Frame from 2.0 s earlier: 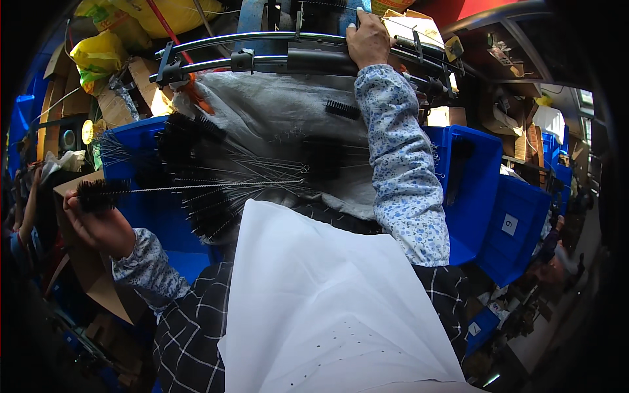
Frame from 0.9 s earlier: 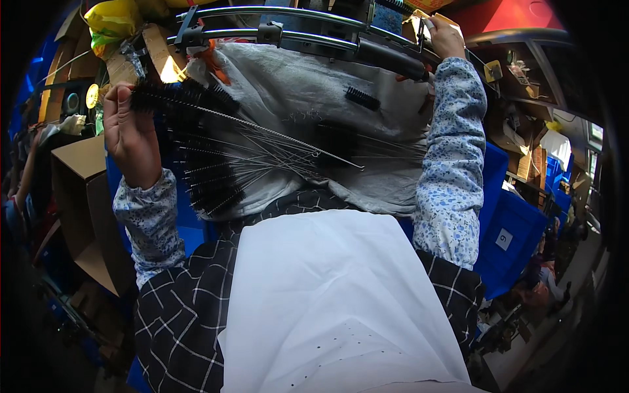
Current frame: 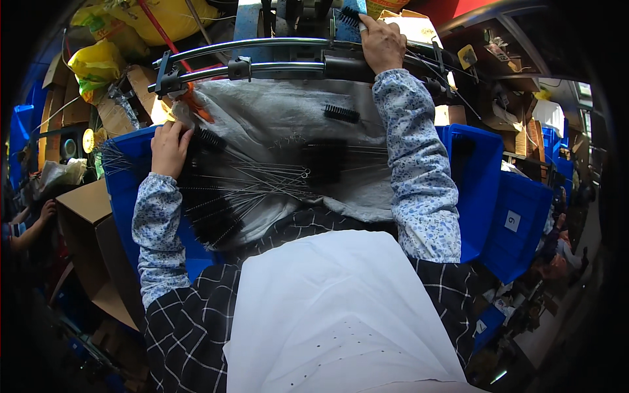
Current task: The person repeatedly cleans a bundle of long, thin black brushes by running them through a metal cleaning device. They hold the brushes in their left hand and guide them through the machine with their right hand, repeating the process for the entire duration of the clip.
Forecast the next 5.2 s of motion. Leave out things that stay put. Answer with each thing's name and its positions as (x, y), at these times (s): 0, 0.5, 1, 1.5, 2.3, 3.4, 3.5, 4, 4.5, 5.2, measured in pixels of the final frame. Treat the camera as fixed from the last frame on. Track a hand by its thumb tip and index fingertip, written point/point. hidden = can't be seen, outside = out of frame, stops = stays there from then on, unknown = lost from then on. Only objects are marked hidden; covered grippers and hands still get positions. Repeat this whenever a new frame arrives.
sliding metal carriage with black grip: (360, 69) (360, 69) (347, 68) (312, 65) (354, 66) stops
black wire-handled brush 2: (362, 23) (353, 12) (358, 12) (326, 8) (362, 13) hidden hidden hidden hidden hidden
black wire-handled brush 3: hidden hidden (183, 144) (119, 153) (137, 133) (357, 20) (354, 20) stops
black wire-handled brush 4: hidden hidden hidden hidden hidden hidden hidden (170, 143) (122, 168) (116, 178)
left hand: (190, 131)/(185, 130) (169, 137)/(171, 140) (124, 126)/(130, 119) (68, 162)/(69, 150) (87, 143)/(85, 128) (164, 132)/(162, 133) (165, 132)/(162, 133) (124, 131)/(129, 128) (71, 176)/(74, 162) (80, 184)/(62, 179)
right hand: (363, 25)/(363, 16) (365, 20)/(357, 9) (368, 33)/(377, 17) (340, 26)/(348, 11) (381, 22)/(384, 15) (359, 25)/(359, 16) (358, 24)/(356, 15) (353, 23)/(351, 12) stops

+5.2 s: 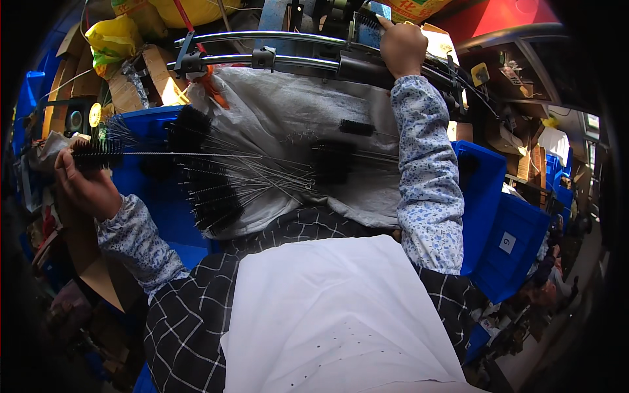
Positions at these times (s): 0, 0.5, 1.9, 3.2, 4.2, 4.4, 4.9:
sliding metal carriage with black grip: (374, 71) (373, 73) (360, 69) (372, 74) (358, 69) (348, 65) (312, 62)
black wire-handled brush 4: (124, 153) (130, 149) (134, 143) (381, 26) (378, 18) (368, 14) (339, 6)
black wire-handled brush 5: hidden hidden hidden hidden (119, 127) (111, 134) (134, 117)
left hand: (84, 154)/(66, 147) (71, 150)/(73, 136) (74, 142)/(77, 127) (171, 122)/(169, 124) (81, 136)/(79, 128) (88, 141)/(76, 133) (86, 124)/(86, 109)
right hand: (385, 30)/(380, 19) (392, 39)/(403, 20) (385, 37)/(393, 24) (383, 30)/(382, 21) (386, 38)/(395, 24) (376, 35)/(386, 22) (348, 26)/(358, 12)

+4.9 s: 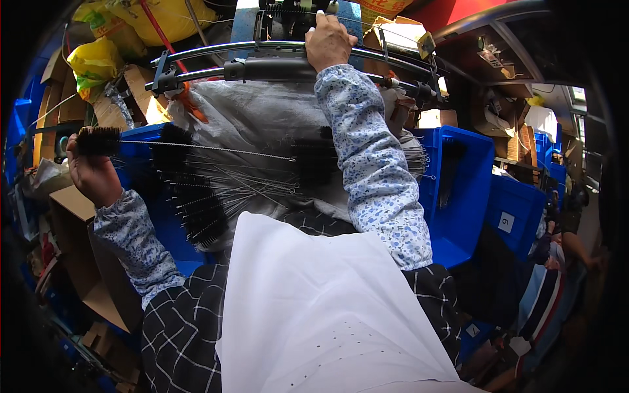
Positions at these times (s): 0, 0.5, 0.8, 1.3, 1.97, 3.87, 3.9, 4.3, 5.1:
sliding metal carriage with black grip: (281, 70) (347, 72) (344, 75) (344, 75) (344, 75) (325, 72) (323, 72) (299, 71) (334, 71)
black wire-handled brush 4: (303, 12) (360, 20) (373, 38) hidden hidden hidden hidden hidden hidden
black wire-handled brush 5: (120, 140) (142, 126) (186, 111) (314, 51) (348, 26) (342, 19) (341, 19) (317, 16) (351, 21)
black wire-handled brush 6: hidden hidden hidden hidden hidden (142, 150) (140, 150) (128, 157) (126, 153)
left hand: (77, 150)/(75, 137) (92, 136)/(90, 120) (122, 104)/(130, 91) (165, 117)/(173, 112) (147, 142)/(152, 142) (81, 158)/(88, 145) (80, 160)/(86, 147) (74, 171)/(76, 159) (90, 154)/(79, 147)
right hand: (313, 30)/(322, 15) (376, 26)/(379, 23) (395, 51)/(392, 47) (315, 67)/(312, 59) (352, 31)/(350, 20) (350, 39)/(359, 24) (349, 39)/(358, 24) (328, 34)/(336, 22) (371, 31)/(375, 27)

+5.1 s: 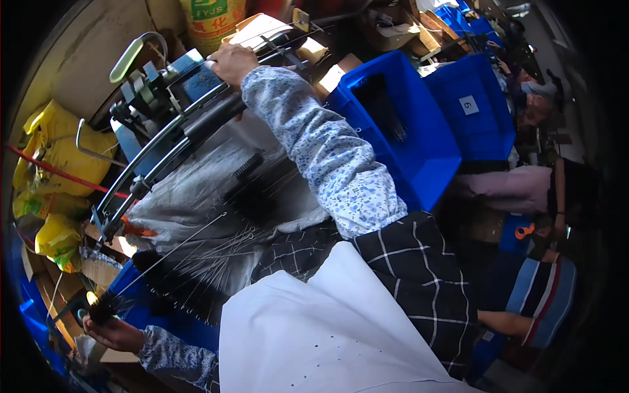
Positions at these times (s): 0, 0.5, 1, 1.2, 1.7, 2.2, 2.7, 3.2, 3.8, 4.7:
sliding metal carriage with black grip: (212, 119) (214, 120) (214, 120) (214, 120) (214, 120) (214, 120) (218, 117) (193, 136) (172, 153) (222, 116)
black wire-handled brush 5: (192, 71) (239, 143) hidden hidden hidden hidden hidden hidden hidden hidden
black wire-handled brush 6: (117, 297) (129, 261) (196, 111) (199, 75) (199, 74) (194, 66) (203, 61) (181, 78) (156, 93) (239, 58)
black wire-handled brush 7: hidden hidden hidden hidden hidden hidden hidden (115, 313) (131, 289) (131, 272)
bundle of black wire-handled brushes: (189, 283) (189, 283) (189, 283) (189, 283) (175, 268) stops
left hand: (95, 313)/(86, 313) (102, 266)/(86, 265) (127, 302)/(129, 293) (159, 306)/(165, 297) (133, 272)/(136, 259) (129, 291)/(131, 283) (140, 275)/(141, 272) (99, 336)/(90, 338) (97, 319)/(91, 308) (98, 290)/(99, 277)
right hand: (211, 65)/(214, 57) (245, 128)/(239, 122) (202, 121)/(197, 112) (203, 76)/(202, 68) (202, 77)/(199, 70) (206, 68)/(196, 63) (221, 70)/(219, 51) (196, 85)/(194, 67) (174, 101)/(171, 82) (265, 49)/(264, 45)

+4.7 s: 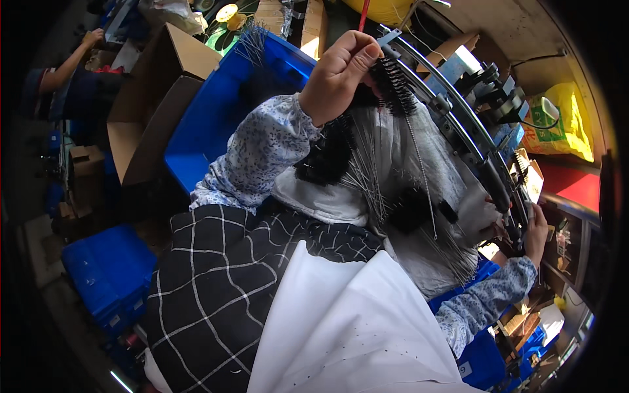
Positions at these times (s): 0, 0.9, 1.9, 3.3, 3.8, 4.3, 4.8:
sliding metal carriage with black grip: (493, 185) (493, 185) (483, 174) (488, 179) (497, 184) stops
black wire-handled brush 7: (405, 111) (517, 153) (518, 148) (522, 153) (472, 221) hidden hidden
black wire-handled brush 8: hidden hidden (340, 124) (377, 97) (443, 166) (518, 161) (516, 148)
left hand: (373, 50)/(381, 52) (330, 120)/(325, 117) (304, 75)/(308, 75) (336, 36)/(341, 33) (420, 106)/(426, 109) (344, 115)/(340, 110) (332, 84)/(329, 87)
right hand: (531, 209)/(532, 204) (516, 156)/(520, 151) (513, 164)/(524, 160) (525, 170)/(531, 168) (498, 235)/(505, 217) (519, 163)/(523, 157) (519, 158)/(517, 144)

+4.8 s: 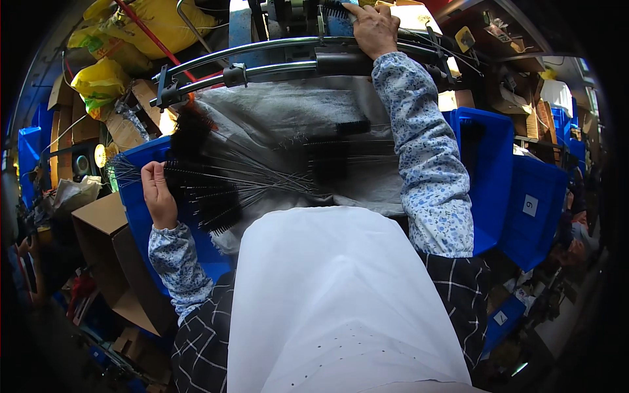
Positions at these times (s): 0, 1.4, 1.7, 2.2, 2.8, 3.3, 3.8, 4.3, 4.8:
sliding metal carriage with black grip: (352, 63) (293, 64) (331, 63) (357, 63) (357, 63) (357, 63) (359, 62) (329, 62) (292, 63)
black wire-handled brush 8: (349, 13) (305, 3) (341, 4) (379, 12) hidden hidden hidden hidden hidden
black wire-handled brush 9: (201, 175) (142, 181) (143, 179) (176, 144) (352, 25) (351, 12) (365, 7) (340, 2) outside
black wire-handled brush 10: hidden hidden hidden hidden hidden hidden (148, 191) (132, 201) (132, 199)
left hand: (158, 166)/(163, 165) (86, 194)/(84, 179) (87, 194)/(89, 180) (125, 144)/(132, 133) (191, 172)/(190, 169) (198, 194)/(195, 195) (91, 199)/(96, 188) (75, 217)/(74, 200) (81, 213)/(75, 199)
right hand: (360, 16)/(347, 8) (319, 20)/(325, 7) (352, 22)/(357, 7) (407, 23)/(406, 19) (353, 33)/(354, 22) (354, 20)/(352, 10) (372, 20)/(379, 1) (352, 21)/(358, 7) (320, 20)/(327, 5)

